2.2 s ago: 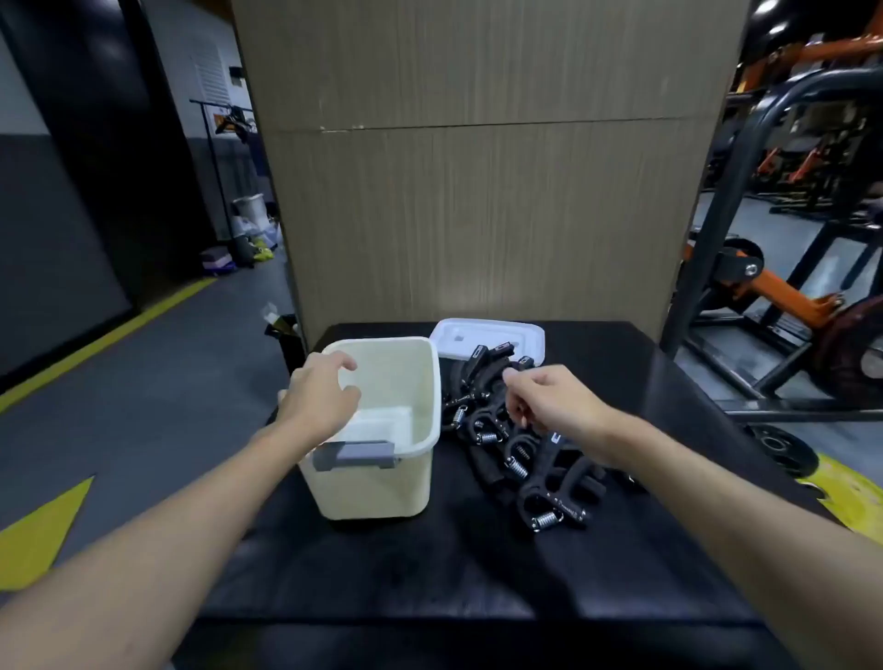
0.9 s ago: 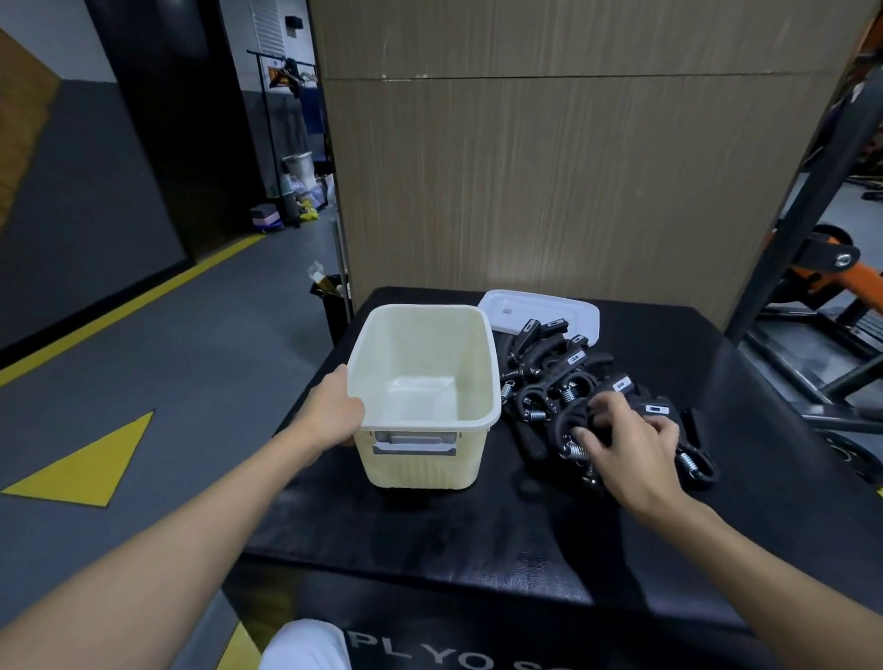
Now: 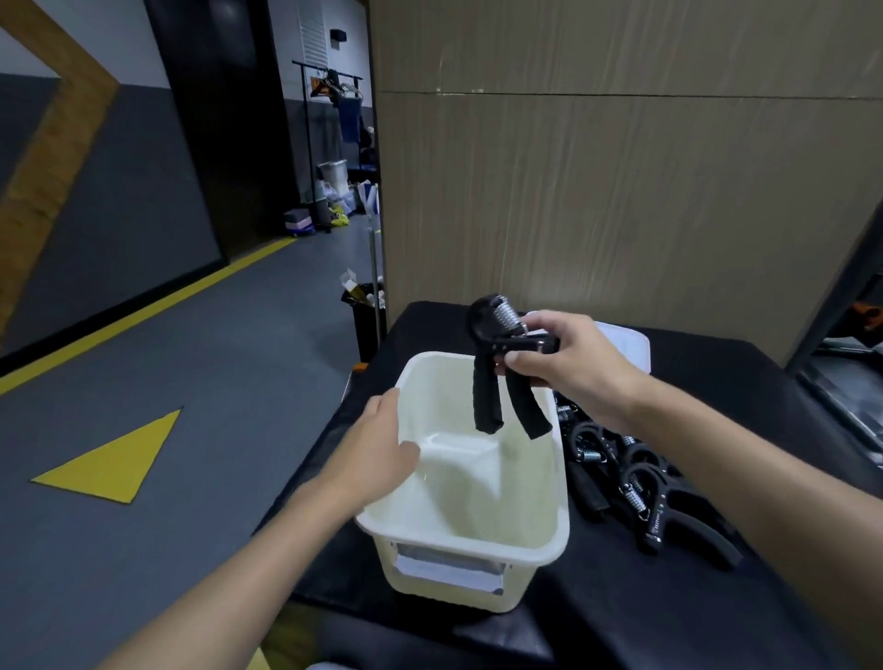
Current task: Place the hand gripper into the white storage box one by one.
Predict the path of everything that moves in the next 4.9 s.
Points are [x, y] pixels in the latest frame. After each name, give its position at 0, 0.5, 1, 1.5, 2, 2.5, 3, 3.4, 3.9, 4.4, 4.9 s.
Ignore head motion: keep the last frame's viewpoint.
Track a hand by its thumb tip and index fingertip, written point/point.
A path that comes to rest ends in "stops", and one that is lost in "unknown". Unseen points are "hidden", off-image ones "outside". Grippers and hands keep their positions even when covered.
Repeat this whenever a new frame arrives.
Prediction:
black hand gripper: [505, 362] [460, 425] [458, 427] [460, 427] stops
black hand gripper: [672, 511] [672, 511] [672, 511] [672, 511] [672, 511] [672, 511] [678, 492] [679, 486] [666, 402] [515, 383] [465, 465]
left hand: [405, 440]/[406, 397] [375, 445]/[397, 403] [373, 448]/[392, 403] [376, 452]/[395, 378] [400, 442]/[403, 379] [396, 440]/[404, 377] [397, 446]/[403, 382] [396, 446]/[402, 382] [396, 446]/[401, 382] [426, 419]/[429, 359] [424, 421]/[446, 401]
right hand: [511, 360]/[502, 344] [462, 408]/[459, 395] [474, 404]/[470, 401] [494, 407]/[481, 410] [498, 389]/[502, 389] [583, 492]/[583, 483] [615, 519]/[630, 448] [635, 515]/[641, 462] [646, 381]/[698, 331] [512, 345]/[526, 309] [446, 437]/[443, 388]

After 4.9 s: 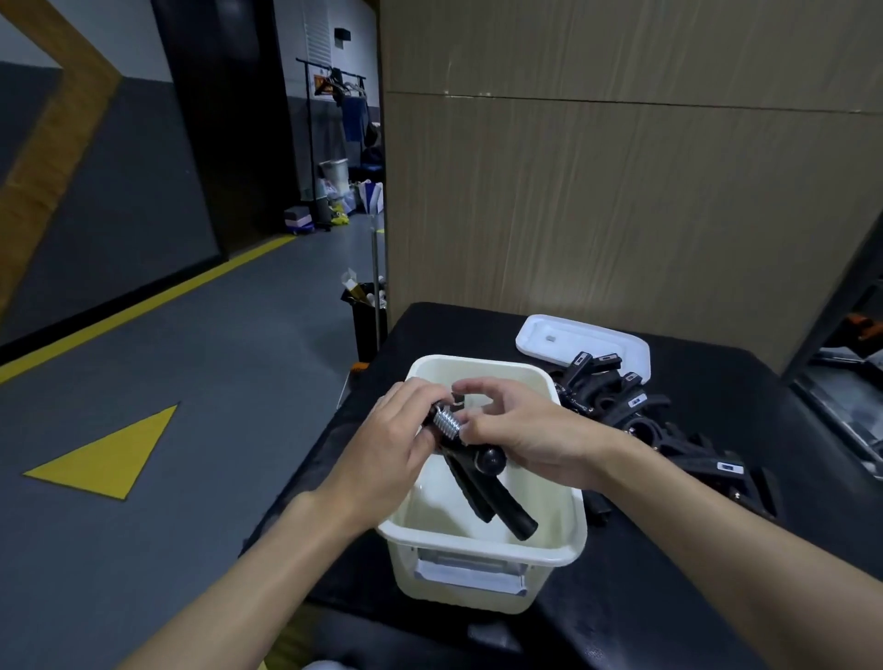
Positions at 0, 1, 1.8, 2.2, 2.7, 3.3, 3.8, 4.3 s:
black hand gripper: [476, 467] [473, 420] [467, 442] [466, 440] [462, 438] [459, 436] [462, 436] [473, 439]
left hand: [432, 422]/[456, 403] [428, 439]/[422, 392] [398, 449]/[412, 389] [396, 449]/[412, 388] [398, 449]/[412, 388] [400, 449]/[413, 384] [399, 451]/[416, 387] [402, 449]/[415, 394]
right hand: [456, 438]/[451, 390] [494, 401]/[500, 401] [506, 426]/[502, 424] [512, 418]/[500, 414] [469, 441]/[483, 405] [485, 439]/[495, 417] [471, 429]/[487, 400] [512, 401]/[512, 394]

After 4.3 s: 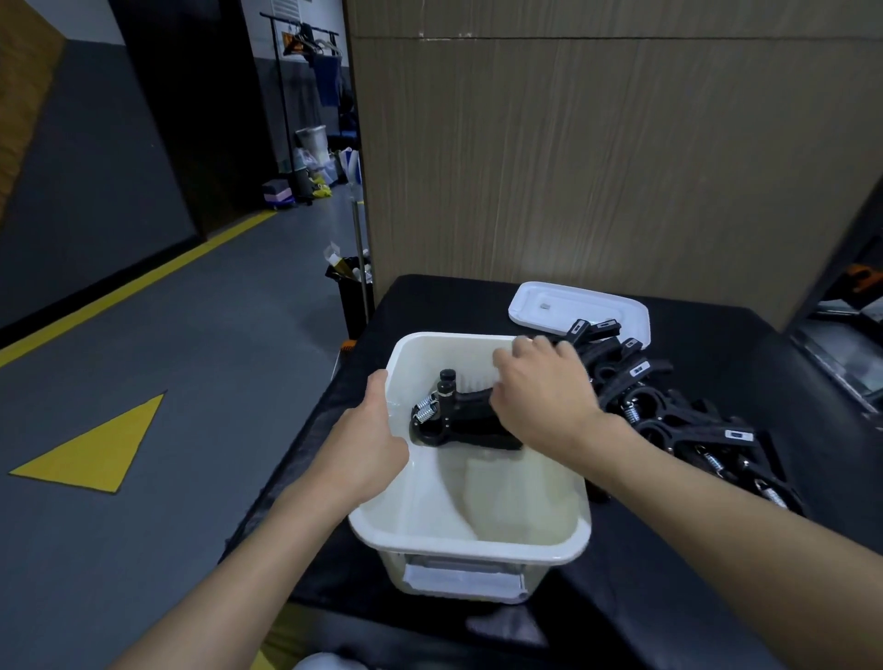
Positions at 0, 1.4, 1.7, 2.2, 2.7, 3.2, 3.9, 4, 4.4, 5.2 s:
black hand gripper: [697, 438] [590, 314] [498, 400] [485, 452] [465, 425] [468, 427] [463, 433] [464, 433] [463, 433] [456, 432]
left hand: [387, 438]/[399, 376] [403, 420]/[387, 361] [439, 396]/[439, 341] [438, 401]/[461, 387] [413, 388]/[418, 369] [393, 424]/[392, 384] stops
right hand: [506, 379]/[506, 371] [612, 259]/[638, 232] [495, 333]/[508, 333] [459, 402]/[445, 420] [504, 440]/[500, 431] [500, 414]/[512, 409] [482, 410]/[482, 393] [482, 409]/[484, 391] [484, 408]/[486, 393] [459, 422]/[464, 389]

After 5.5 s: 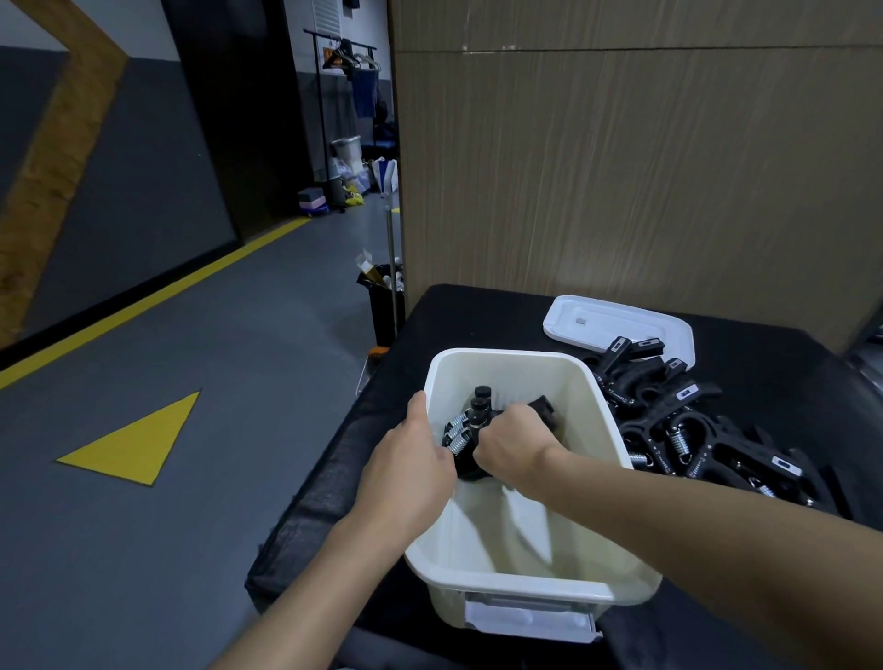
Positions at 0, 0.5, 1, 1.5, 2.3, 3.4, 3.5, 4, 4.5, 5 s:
black hand gripper: [483, 445] [482, 443] [482, 442] [505, 454] [505, 454] [505, 454] [505, 454] [494, 454] [493, 454] [502, 455]
black hand gripper: hidden hidden hidden hidden [653, 461] [460, 365] [421, 348] [409, 341] [418, 340] [480, 357]
left hand: [426, 443]/[432, 395] [429, 441]/[425, 381] [431, 445]/[436, 398] [444, 450]/[438, 397] [445, 454]/[429, 396] [442, 359]/[440, 376] [403, 357]/[412, 378] [399, 352]/[425, 368] [407, 351]/[432, 367] [469, 362]/[462, 359]
right hand: [511, 446]/[507, 456] [506, 446]/[499, 458] [510, 443]/[505, 449] [665, 433]/[671, 436] [639, 487]/[673, 508] [534, 368]/[522, 338] [513, 364]/[515, 336] [481, 439]/[485, 401] [481, 438]/[481, 395] [594, 324]/[565, 307]

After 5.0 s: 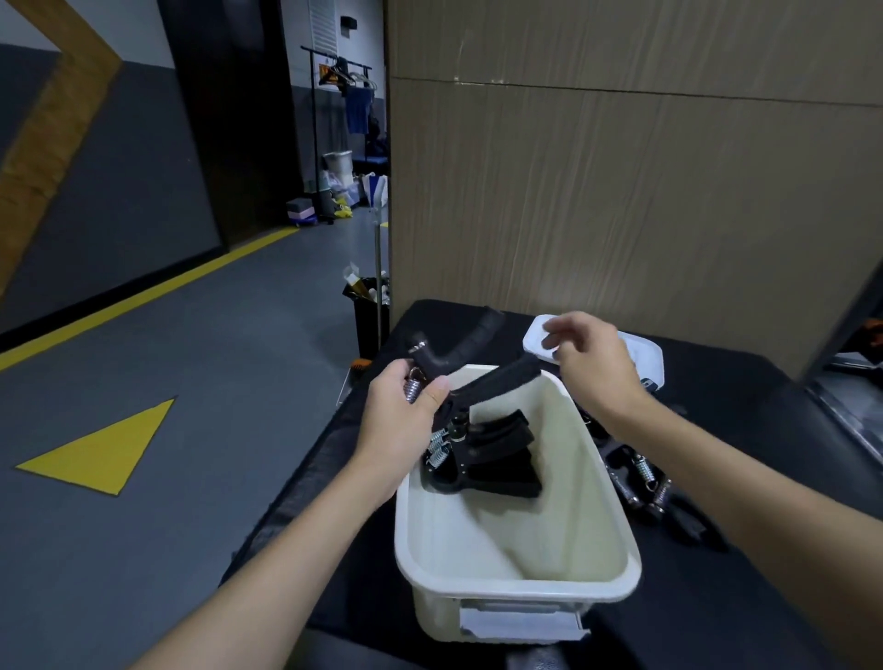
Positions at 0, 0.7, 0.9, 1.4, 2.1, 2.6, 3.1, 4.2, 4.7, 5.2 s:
black hand gripper: [477, 464] [477, 464] [477, 464] [477, 464] [477, 464] [477, 464] [477, 464] [477, 464] [477, 464] [497, 461]
black hand gripper: [459, 370] [489, 447] [493, 464] [477, 470] [474, 475] [472, 474] [471, 474] [491, 487] stops
left hand: [448, 374]/[442, 371] [478, 429]/[471, 398] [447, 431]/[432, 379] [444, 455]/[428, 391] [429, 447]/[418, 385] [429, 450]/[419, 386] [429, 450]/[427, 386] [436, 452]/[424, 415] [452, 460]/[466, 427] [456, 460]/[472, 461]
right hand: [567, 342]/[541, 326] [512, 440]/[510, 435] [513, 454]/[513, 445] [496, 463]/[499, 453] [489, 469]/[496, 450] [494, 486]/[486, 442] [508, 470]/[487, 429] [602, 409]/[615, 426] [599, 404]/[587, 403] [522, 429]/[514, 426]

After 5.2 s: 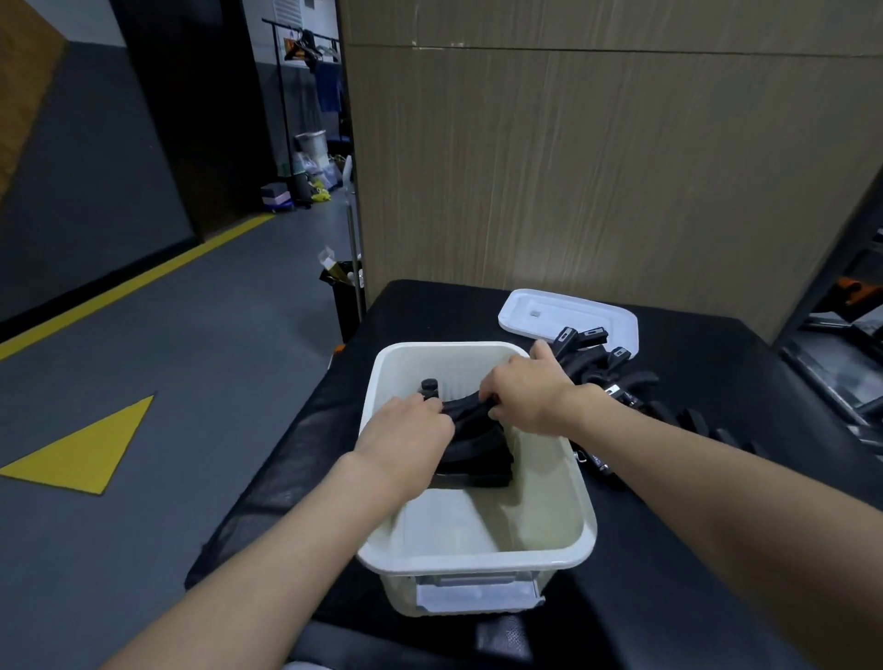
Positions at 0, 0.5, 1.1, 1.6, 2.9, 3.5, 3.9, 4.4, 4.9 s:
left hand: [422, 438]/[438, 438] [400, 423]/[418, 435] [409, 425]/[421, 433] [417, 427]/[429, 424] [404, 412]/[422, 414] [399, 418]/[434, 403] [374, 392]/[411, 361] [386, 417]/[385, 362] [384, 421]/[384, 367]
right hand: [491, 403]/[483, 400] [491, 406]/[488, 400] [486, 406]/[489, 398] [485, 412]/[486, 401] [488, 431]/[503, 407] [495, 423]/[490, 401] [489, 423]/[493, 401] [576, 398]/[582, 410] [610, 453]/[597, 427]

